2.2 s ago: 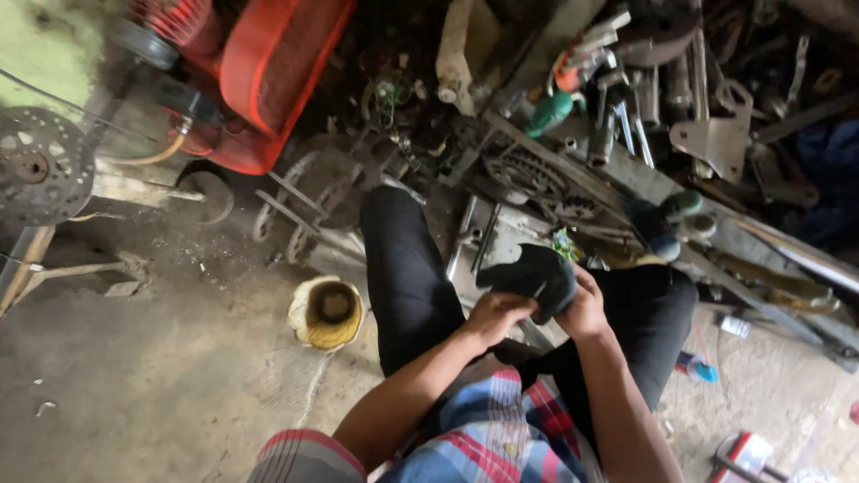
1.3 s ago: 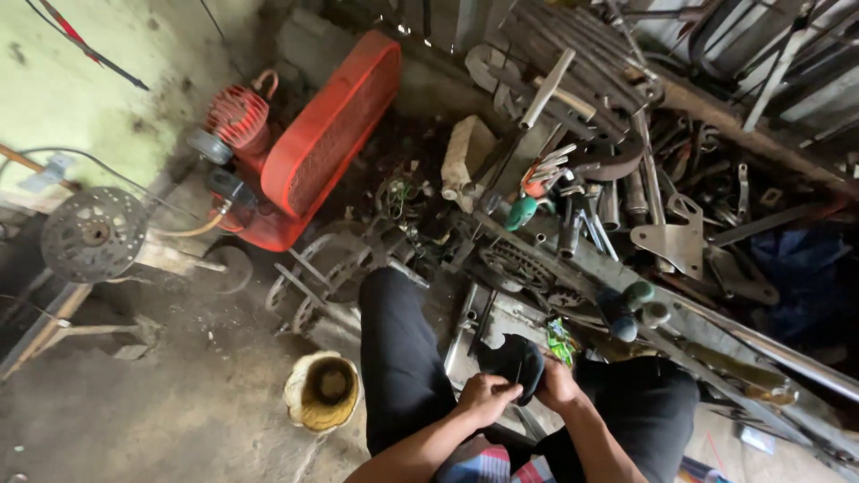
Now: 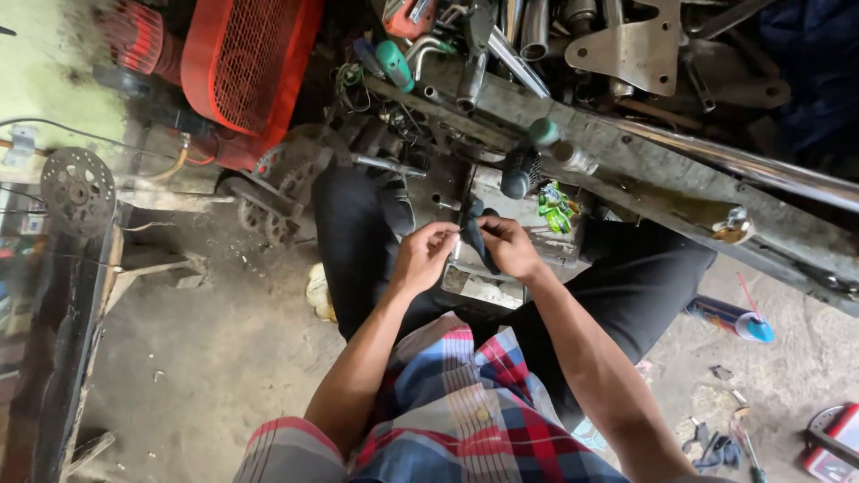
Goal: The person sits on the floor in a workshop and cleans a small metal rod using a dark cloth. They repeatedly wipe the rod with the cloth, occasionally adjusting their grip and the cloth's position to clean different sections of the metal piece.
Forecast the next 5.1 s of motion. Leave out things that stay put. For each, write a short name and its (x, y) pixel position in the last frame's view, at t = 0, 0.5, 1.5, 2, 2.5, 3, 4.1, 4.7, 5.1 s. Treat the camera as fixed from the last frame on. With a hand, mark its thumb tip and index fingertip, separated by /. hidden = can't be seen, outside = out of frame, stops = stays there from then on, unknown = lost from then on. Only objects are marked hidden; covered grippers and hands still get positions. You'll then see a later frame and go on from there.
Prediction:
dark cloth: (478, 232) (477, 236) (479, 241) (471, 252) (470, 241) (466, 243) (482, 227) (480, 237) (476, 245)
small bent metal rod: (458, 244) (461, 243) (446, 226) (448, 231) (440, 221) (449, 229) (461, 231) (460, 240) (468, 249)
left hand: (457, 239)/(457, 231) (464, 233)/(464, 242) (433, 223)/(433, 239) (435, 216)/(438, 207) (445, 222)/(449, 217) (438, 222)/(442, 220) (453, 242)/(455, 236) (450, 245)/(451, 240) (466, 254)/(464, 245)
right hand: (478, 231)/(468, 233) (478, 234)/(475, 228) (471, 244)/(472, 231) (475, 242)/(469, 237) (472, 241)/(468, 236) (468, 241)/(462, 235) (481, 231)/(478, 224) (474, 241)/(470, 235) (470, 251)/(468, 240)

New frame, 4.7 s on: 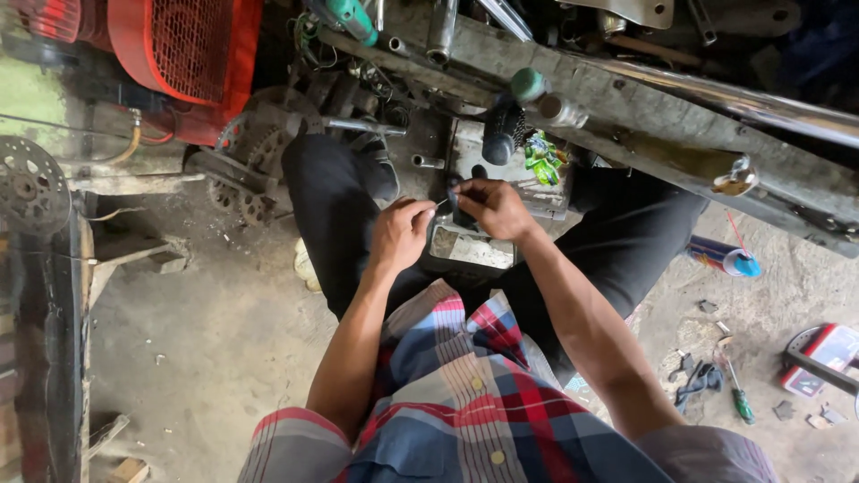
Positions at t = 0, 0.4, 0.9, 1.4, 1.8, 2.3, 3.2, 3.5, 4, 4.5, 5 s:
dark cloth: (463, 196) (460, 206) (441, 229) (458, 183) (451, 190) (461, 183) (463, 183) (461, 188) (474, 177) (466, 193) (459, 200)
small bent metal rod: (442, 203) (452, 212) (426, 210) (414, 174) (449, 193) (458, 197) (459, 190) (456, 195) (468, 198) (462, 204) (441, 189)
left hand: (431, 210)/(432, 204) (449, 218)/(446, 208) (415, 186)/(402, 169) (402, 192)/(411, 196) (435, 202)/(445, 214) (452, 214)/(460, 220) (446, 206)/(450, 211) (447, 203)/(454, 209) (455, 210)/(463, 222) (456, 212)/(466, 225) (429, 187)/(431, 180)
right hand: (458, 201)/(453, 194) (455, 213)/(451, 201) (448, 219)/(443, 214) (478, 174)/(464, 172) (475, 179)/(457, 178) (485, 168)/(471, 169) (490, 164)/(477, 162) (472, 180)/(462, 180) (497, 166)/(484, 158) (470, 185)/(459, 181) (459, 204)/(451, 198)

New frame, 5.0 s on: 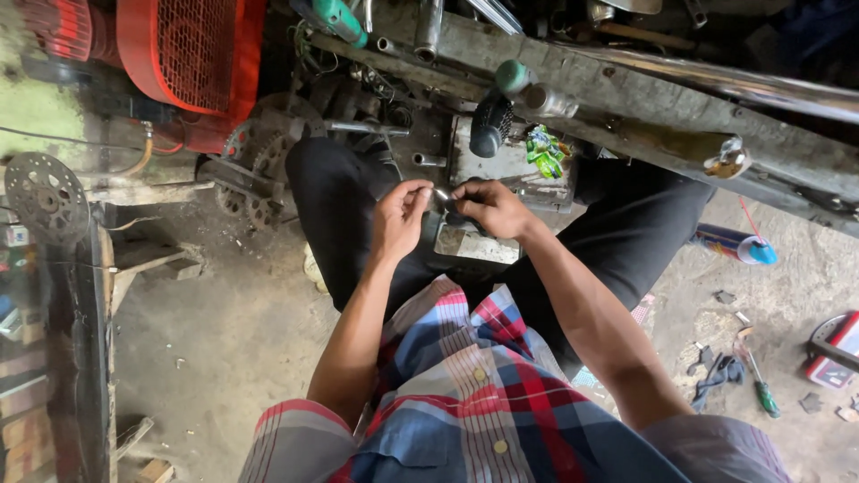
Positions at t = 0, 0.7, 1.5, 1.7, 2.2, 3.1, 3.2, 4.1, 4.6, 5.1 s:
dark cloth: (459, 203) (457, 217) (465, 205) (457, 207) (462, 203) (466, 196) (466, 201) (453, 226) (464, 194) (455, 195)
small bent metal rod: (440, 193) (442, 204) (429, 194) (426, 192) (385, 180) (450, 202) (450, 205) (430, 206) (417, 178) (439, 197)
left hand: (428, 191)/(430, 184) (448, 206)/(443, 196) (410, 188)/(419, 189) (440, 202)/(445, 196) (407, 184)/(415, 182) (444, 213)/(448, 207) (443, 213)/(443, 207) (417, 184)/(413, 171) (408, 191)/(409, 186) (427, 202)/(426, 196)
right hand: (459, 207)/(451, 201) (455, 210)/(446, 207) (458, 209)/(451, 200) (457, 207)/(449, 201) (458, 191)/(448, 185) (465, 186)/(456, 183) (460, 193)/(453, 191) (454, 214)/(449, 208) (484, 172)/(471, 173) (464, 196)/(454, 190)

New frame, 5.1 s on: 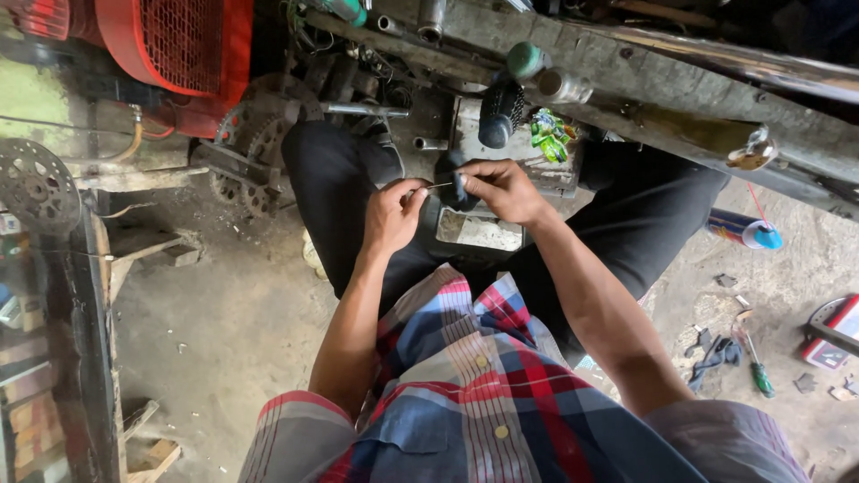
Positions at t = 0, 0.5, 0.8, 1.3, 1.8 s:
small bent metal rod: (438, 185) (453, 183) (457, 188) stops
left hand: (425, 190)/(424, 184) (443, 196)/(445, 192) (451, 199)/(453, 200) (457, 203)/(462, 204) (456, 202)/(460, 202)
right hand: (463, 183)/(453, 178) (476, 170)/(462, 166) (468, 176)/(455, 172) (482, 160)/(468, 155) (484, 162)/(468, 159)

